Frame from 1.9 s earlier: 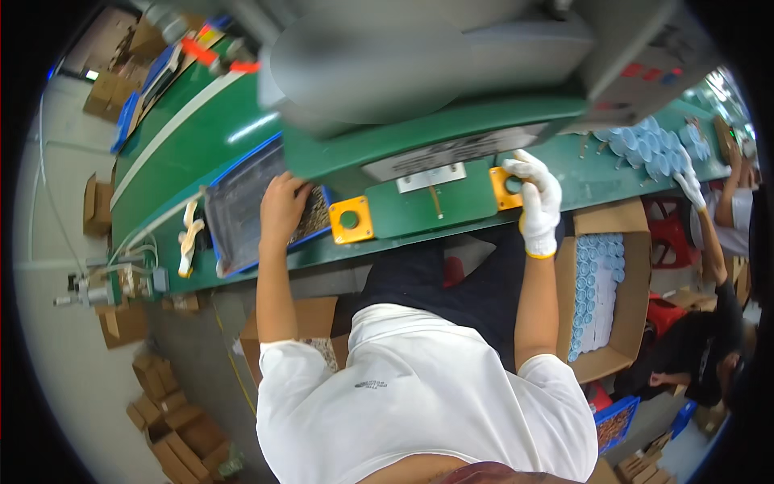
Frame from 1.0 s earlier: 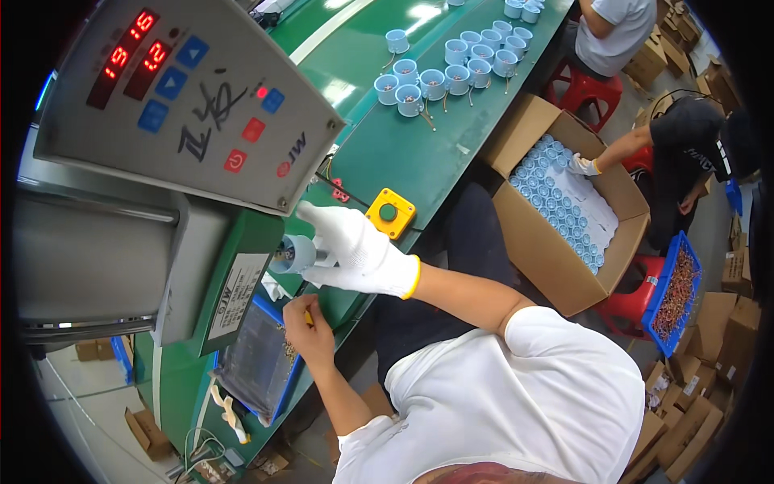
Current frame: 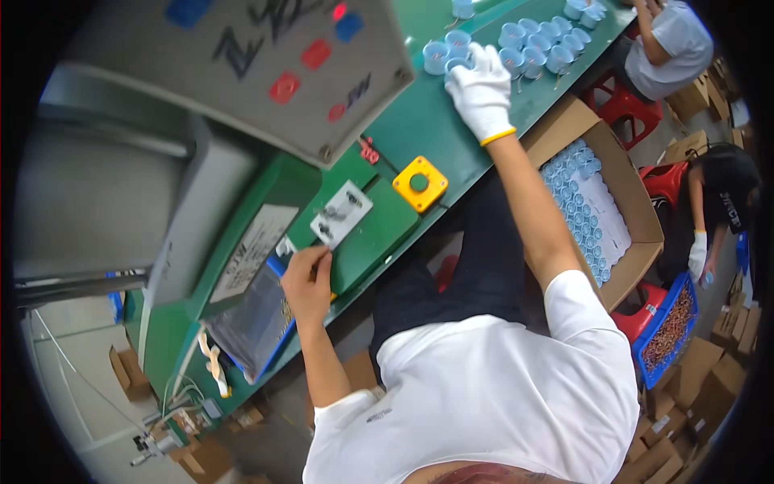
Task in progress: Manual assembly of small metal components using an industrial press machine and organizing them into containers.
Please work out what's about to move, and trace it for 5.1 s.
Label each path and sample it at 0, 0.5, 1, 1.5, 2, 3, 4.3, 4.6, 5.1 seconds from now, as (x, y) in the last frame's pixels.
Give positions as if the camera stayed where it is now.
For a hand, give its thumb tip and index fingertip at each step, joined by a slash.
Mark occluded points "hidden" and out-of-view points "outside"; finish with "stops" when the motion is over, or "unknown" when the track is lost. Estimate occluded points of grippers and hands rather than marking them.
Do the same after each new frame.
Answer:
light blue plastic cup with wire: (457, 73) (322, 216) (317, 217) (325, 212) stops
left hand: (325, 255)/(323, 248) (321, 254)/(319, 251) (327, 252)/(324, 250) (314, 294)/(312, 289) (300, 253)/(302, 262) (306, 222)/(287, 211) (310, 278)/(303, 270) (328, 286)/(315, 288) (283, 324)/(280, 330)
right hand: (450, 84)/(456, 74) (315, 235)/(310, 187) (315, 227)/(311, 194) (415, 191)/(414, 185) (421, 172)/(407, 160) (426, 172)/(409, 149) (422, 180)/(410, 173) (428, 172)/(420, 170) (460, 148)/(442, 150)

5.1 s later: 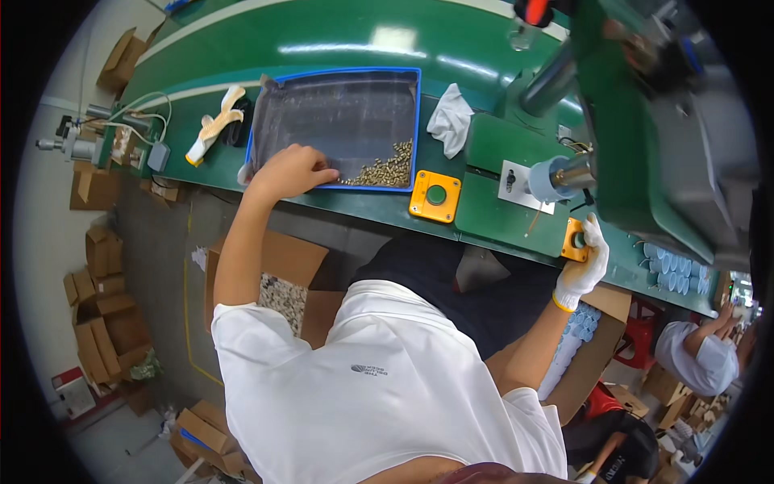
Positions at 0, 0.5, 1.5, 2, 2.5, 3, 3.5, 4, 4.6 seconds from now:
light blue plastic cup with wire: (550, 179) (550, 179) (634, 191) (607, 130) hidden hidden hidden hidden hidden
light blue plastic cup with wire: (645, 195) (645, 195) (645, 195) (643, 174) (594, 211) (560, 192) (564, 199) (550, 188) (550, 188)
left hand: (334, 172)/(320, 172) (382, 183)/(377, 177) (437, 161)/(435, 160) (419, 150)/(420, 152) (434, 162)/(435, 161) (429, 163)/(429, 163) (431, 165)/(431, 164) (400, 195)/(405, 190) (458, 172)/(453, 165)
right hand: (598, 248)/(587, 232) (601, 250)/(588, 233) (626, 201)/(629, 200) (630, 168)/(634, 167) (577, 223)/(597, 215) (538, 181)/(579, 167) (541, 190)/(586, 169) (574, 241)/(580, 239) (576, 232)/(582, 213)

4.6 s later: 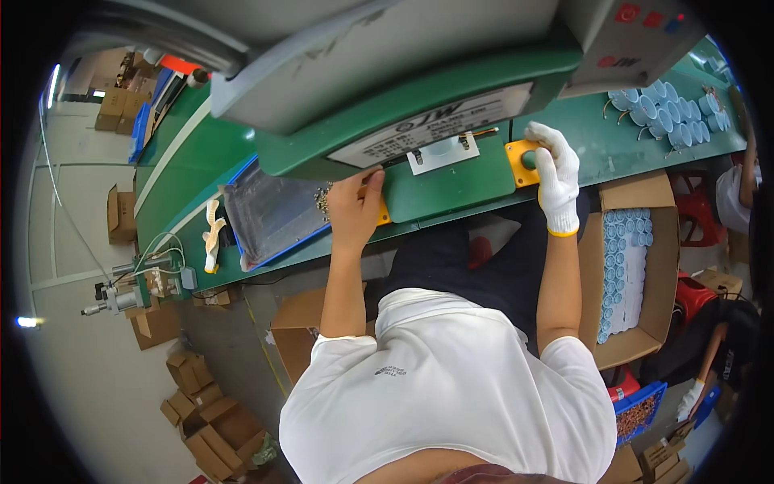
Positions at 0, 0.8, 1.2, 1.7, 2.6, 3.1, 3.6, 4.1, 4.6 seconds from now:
left hand: (381, 171)/(377, 166) (370, 161)/(367, 153) (368, 140)/(366, 129) (372, 117)/(366, 109) (419, 123)/(407, 114) (363, 201)/(356, 199) (316, 182)/(312, 174) (338, 179)/(336, 170) (332, 174)/(328, 158)
right hand: (537, 151)/(533, 127) (535, 150)/(531, 130) (537, 146)/(533, 127) (534, 146)/(531, 128) (529, 149)/(527, 130) (533, 163)/(532, 154) (562, 157)/(546, 133) (556, 155)/(544, 136) (536, 248)/(523, 247)

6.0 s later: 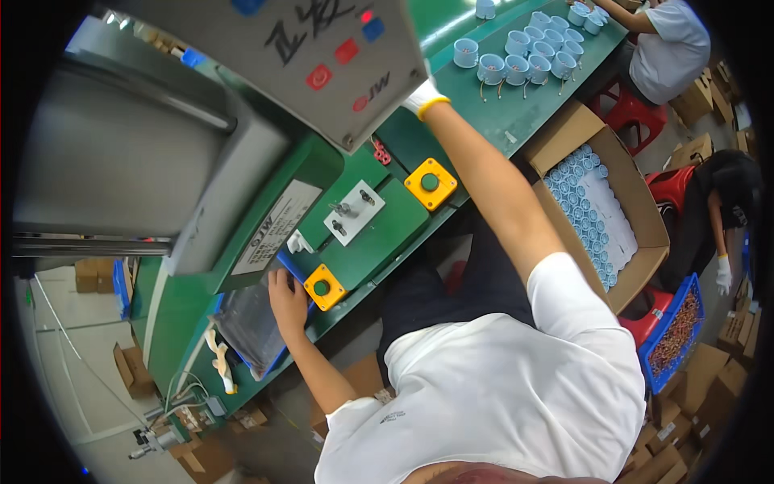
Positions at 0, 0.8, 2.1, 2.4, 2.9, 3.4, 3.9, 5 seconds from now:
light blue plastic cup with wire: (466, 52) (444, 116) (341, 205) stops
left hand: (294, 278)/(289, 273) (295, 275)/(290, 273) (321, 296)/(321, 296) (322, 290)/(323, 290) (324, 257)/(320, 250) (325, 256)/(325, 255) (315, 238)/(308, 234) (311, 223)/(303, 219)
right hand: (380, 72)/(386, 68) (423, 116)/(427, 74) (423, 192)/(421, 172) (428, 184)/(426, 176) (438, 157)/(422, 155) (437, 182)/(421, 170) (436, 183)/(423, 175) (437, 182)/(428, 177)

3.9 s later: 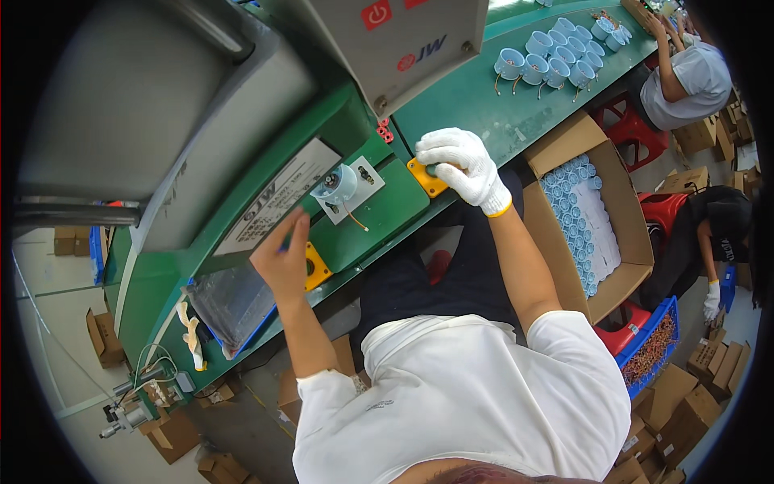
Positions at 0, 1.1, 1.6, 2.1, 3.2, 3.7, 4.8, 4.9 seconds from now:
left hand: (302, 216)/(296, 211) (299, 200)/(291, 195) (302, 267)/(296, 267) (273, 255)/(268, 247) (273, 256)/(269, 255) stops
right hand: (439, 171)/(427, 161) (441, 170)/(432, 163) (433, 175)/(434, 171) (439, 174)/(426, 157) (328, 201)/(329, 147) (328, 205)/(327, 144) (449, 45)/(462, 33) (485, 52)/(498, 39)

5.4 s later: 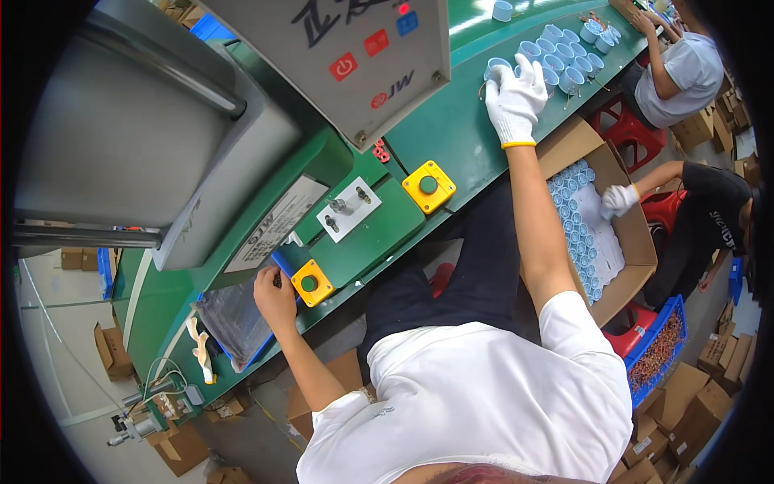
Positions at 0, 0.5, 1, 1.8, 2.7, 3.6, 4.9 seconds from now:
light blue plastic cup with wire: (498, 74) (432, 127) (338, 209) stops
left hand: (281, 272)/(277, 270) (284, 270)/(279, 265) (277, 271)/(273, 269) (276, 273)/(276, 274) (299, 256)/(300, 258) (317, 256)/(312, 253) (298, 250)/(293, 242)
right hand: (493, 81)/(496, 74) (434, 151)/(444, 136) (336, 225)/(334, 182) (357, 206)/(355, 173) (432, 173)/(421, 159) unknown

